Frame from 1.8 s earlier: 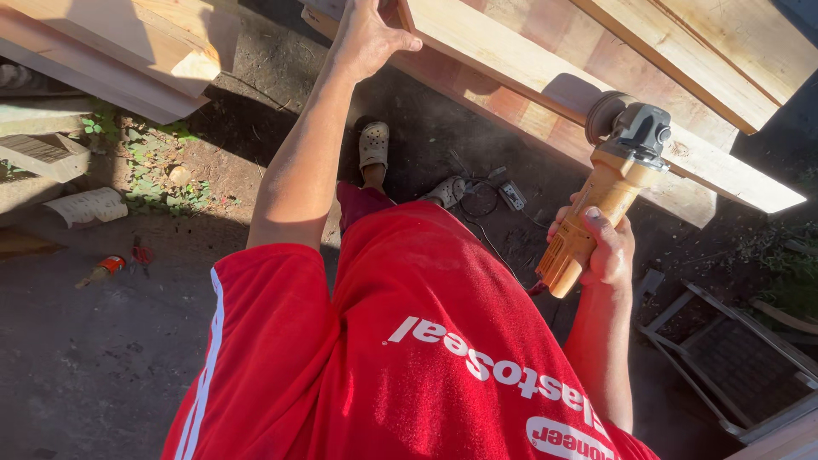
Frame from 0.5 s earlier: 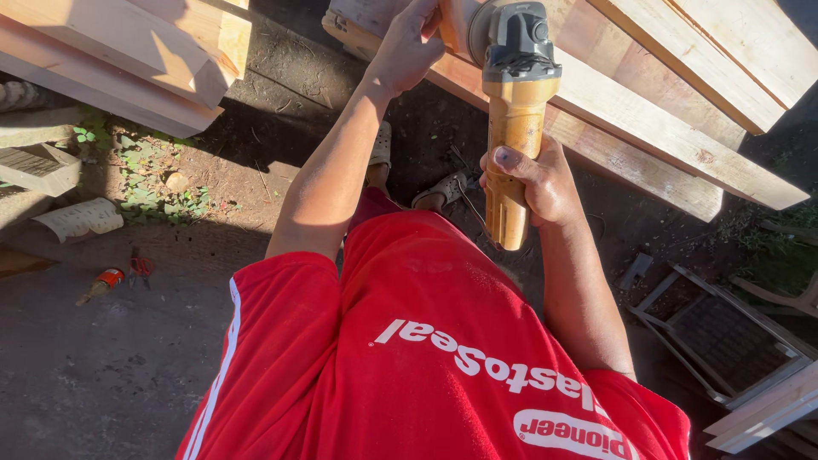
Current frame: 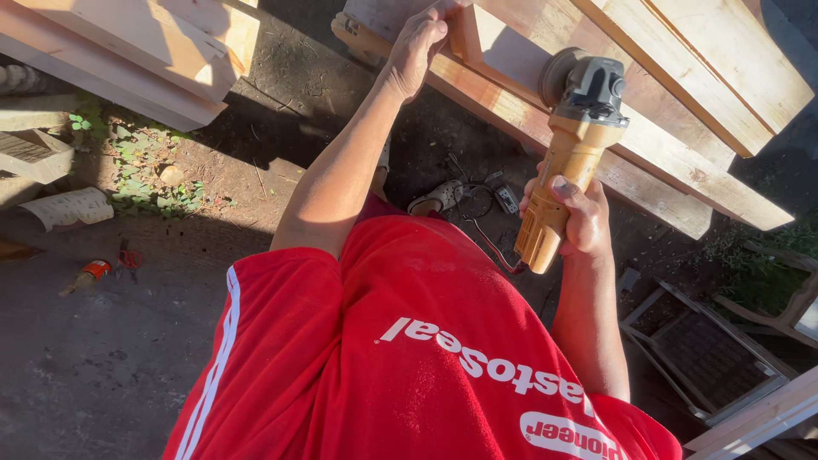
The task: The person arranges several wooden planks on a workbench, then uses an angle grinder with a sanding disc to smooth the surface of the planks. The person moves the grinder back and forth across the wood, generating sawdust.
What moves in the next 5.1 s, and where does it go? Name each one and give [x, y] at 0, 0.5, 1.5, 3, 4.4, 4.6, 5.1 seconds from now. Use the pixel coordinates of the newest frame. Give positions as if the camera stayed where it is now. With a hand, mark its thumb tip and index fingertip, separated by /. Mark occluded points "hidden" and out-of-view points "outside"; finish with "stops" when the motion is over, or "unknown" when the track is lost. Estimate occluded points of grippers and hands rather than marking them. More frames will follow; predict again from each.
yellow angle grinder: [574, 153] [552, 145] [642, 211] [619, 193] [407, 82] [438, 96] [555, 170]
pale wooden plank with angled ends and a knot: [616, 125] [611, 123] [587, 120] [580, 110] [552, 107] [555, 109] [555, 98]
left hand: [441, 27]/[462, 11] [463, 21]/[451, 18] outside outside outside outside outside/[375, 0]
right hand: [556, 183]/[544, 163] [536, 172]/[527, 154] [634, 225]/[616, 212] [608, 206]/[594, 196] [388, 111]/[396, 102] [421, 125]/[427, 111] [546, 186]/[534, 177]

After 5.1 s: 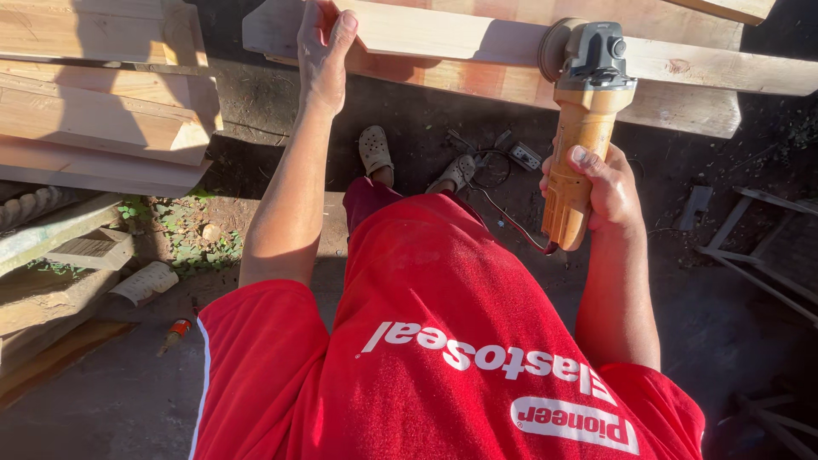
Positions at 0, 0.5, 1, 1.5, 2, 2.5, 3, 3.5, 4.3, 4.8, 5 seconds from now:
yellow angle grinder: [583, 130] [637, 130] [732, 131] [774, 134] [732, 128] [787, 133] [815, 134] [762, 125] [637, 118] [771, 132] [811, 130]
pale wooden plank with angled ends and a knot: [562, 47] [630, 57] [568, 48] [512, 47] [472, 41] [460, 39] [464, 43] [483, 38] [504, 47] [515, 48] [507, 45]
left hand: [351, 21]/[344, 22] [502, 54]/outside [479, 70]/[492, 19] [415, 65]/[414, 24] [381, 64]/[376, 18] [362, 66]/[354, 25] [357, 72]/[348, 34] [367, 70]/[361, 31] [408, 71]/[405, 24] [407, 69]/[406, 35] [406, 71]/[401, 34]
right hand: [576, 154]/[562, 142] [623, 156]/[605, 144] [720, 153]/[697, 142] [759, 157]/[739, 146] [717, 149]/[702, 138] [769, 152]/[748, 142] [798, 153]/[770, 142] [746, 148]/[722, 138] [623, 147]/[616, 132] [755, 150]/[739, 142] [795, 147]/[772, 141]

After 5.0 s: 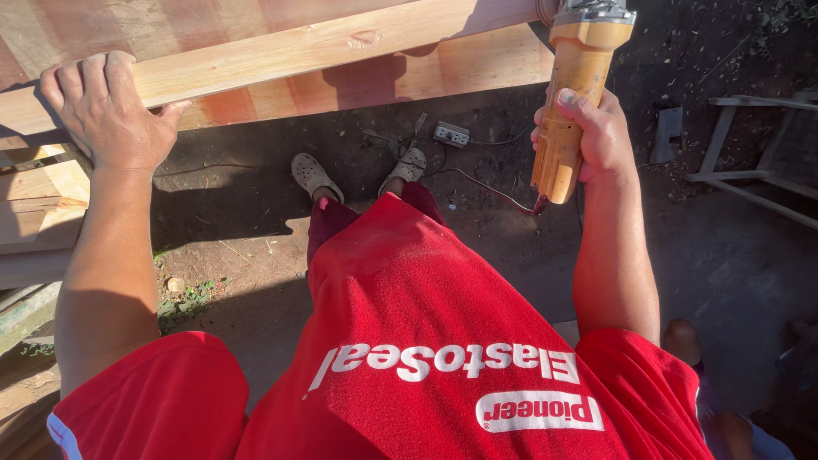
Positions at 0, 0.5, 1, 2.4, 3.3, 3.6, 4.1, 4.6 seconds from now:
yellow angle grinder: [580, 72] [526, 78] [481, 100] [430, 104] [165, 147] [323, 114] [405, 104] [493, 78]
pale wooden plank with angled ends and a knot: [279, 54] [267, 58] [269, 66] [280, 62] [224, 78] [271, 56] [302, 42] [281, 43]
left hand: [169, 116]/[127, 84] [158, 126]/[119, 97] [162, 122]/[122, 86] [165, 93]/[125, 85] [110, 89]/[68, 53] [109, 83]/[71, 65] [204, 102]/outside [210, 96]/[165, 55]
right hand: [564, 97]/[556, 91] [513, 111]/[508, 104] [468, 129]/[466, 118] [415, 129]/[409, 118] [165, 186]/[189, 159] [314, 148]/[328, 129] [392, 137]/[396, 119] [478, 107]/[477, 96]

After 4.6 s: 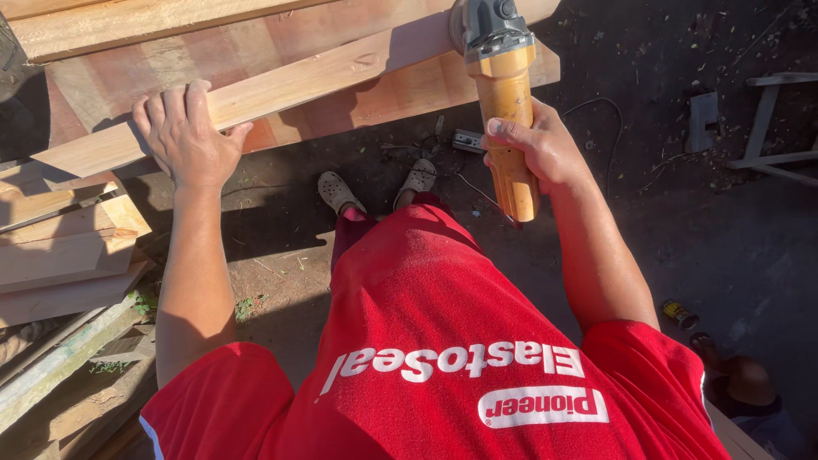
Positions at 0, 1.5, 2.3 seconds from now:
yellow angle grinder: [504, 95] [618, 151] [505, 157]
pale wooden plank with angled ends and a knot: [304, 79] hidden [108, 104]
left hand: [247, 129]/[207, 98] [504, 370]/[543, 385] [349, 459]/[392, 409]
right hand: [490, 124]/[490, 112] [611, 183]/[586, 160] [502, 190]/[492, 166]

